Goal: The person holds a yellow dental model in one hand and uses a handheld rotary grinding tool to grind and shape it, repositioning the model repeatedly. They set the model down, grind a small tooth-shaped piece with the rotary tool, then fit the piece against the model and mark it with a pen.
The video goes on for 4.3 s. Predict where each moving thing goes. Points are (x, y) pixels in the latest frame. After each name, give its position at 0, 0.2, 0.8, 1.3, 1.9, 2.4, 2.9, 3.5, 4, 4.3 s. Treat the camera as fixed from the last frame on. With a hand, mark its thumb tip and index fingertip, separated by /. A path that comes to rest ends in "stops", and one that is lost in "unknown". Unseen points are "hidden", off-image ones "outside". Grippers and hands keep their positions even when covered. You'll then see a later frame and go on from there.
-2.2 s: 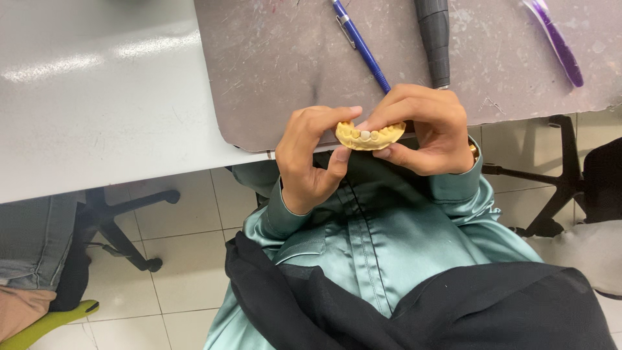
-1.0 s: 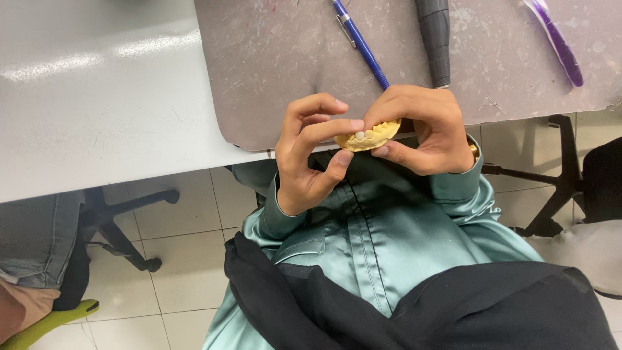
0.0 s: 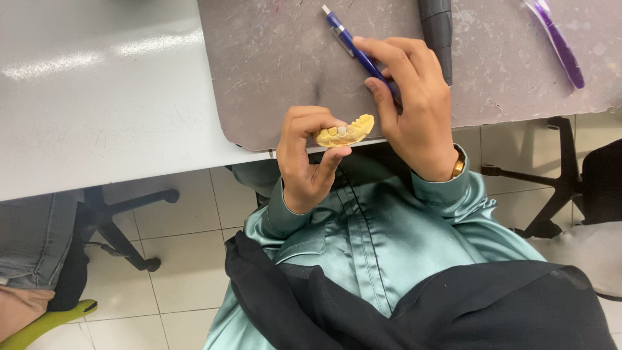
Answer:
blue mechanical pen: (362, 56) (360, 57) (476, 56) (458, 115) (457, 119) (457, 120) (456, 121) (460, 114) stops
left hand: (351, 146)/(332, 121) (351, 145)/(333, 122) (355, 144)/(335, 124) (355, 142)/(337, 123) (357, 144)/(337, 124) (357, 144)/(338, 123) (357, 144)/(338, 123) (362, 143)/(343, 126) stops
right hand: (370, 78)/(364, 48) (382, 72)/(375, 40) (454, 76)/(451, 62) (428, 120)/(454, 98) (427, 123)/(451, 100) (426, 126)/(450, 103) (427, 130)/(451, 104) (428, 121)/(453, 100) stops

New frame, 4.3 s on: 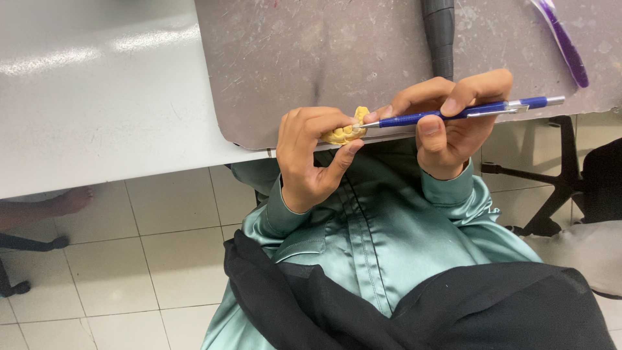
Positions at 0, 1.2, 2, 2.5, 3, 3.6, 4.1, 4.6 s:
yellow dental model: (349, 129) (350, 129) (350, 128) (360, 124) (349, 132) stops
blue mechanical pen: (463, 112) (463, 110) (460, 110) (483, 111) (470, 141) (463, 140) stops
right hand: (428, 116)/(454, 97) (427, 113)/(454, 97) (427, 115)/(454, 95) (453, 123)/(466, 96) (419, 137)/(447, 119) (405, 138)/(437, 119) stops

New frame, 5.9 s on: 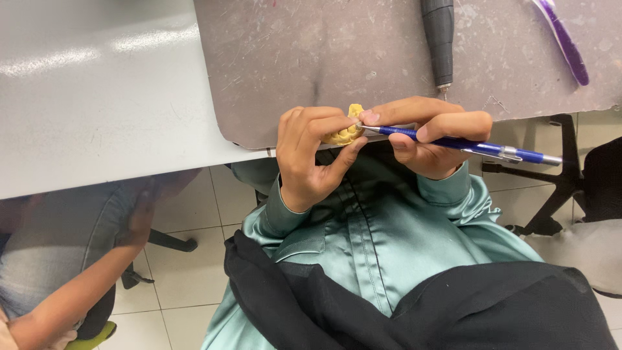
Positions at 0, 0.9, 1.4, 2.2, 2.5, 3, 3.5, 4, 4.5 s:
yellow dental model: (347, 129) (347, 130) (348, 131) (353, 129) (351, 129) (354, 124) (368, 112) (367, 110) (351, 115)
blue mechanical pen: (459, 143) (459, 146) (460, 146) (466, 156) (463, 155) (463, 148) (477, 133) (474, 127) (456, 134)
left hand: (365, 138)/(346, 121) (365, 138)/(346, 121) (364, 138)/(345, 121) (357, 137)/(343, 123) (356, 137)/(342, 121) (359, 132)/(347, 117) (374, 124)/(361, 106) (372, 119)/(361, 103) (356, 124)/(344, 108)
right hand: (402, 144)/(431, 118) (401, 143)/(429, 121) (403, 143)/(433, 123) (403, 147)/(435, 129) (399, 145)/(431, 129) (404, 142)/(437, 120) (420, 124)/(456, 106) (419, 122)/(454, 101) (401, 131)/(432, 108)

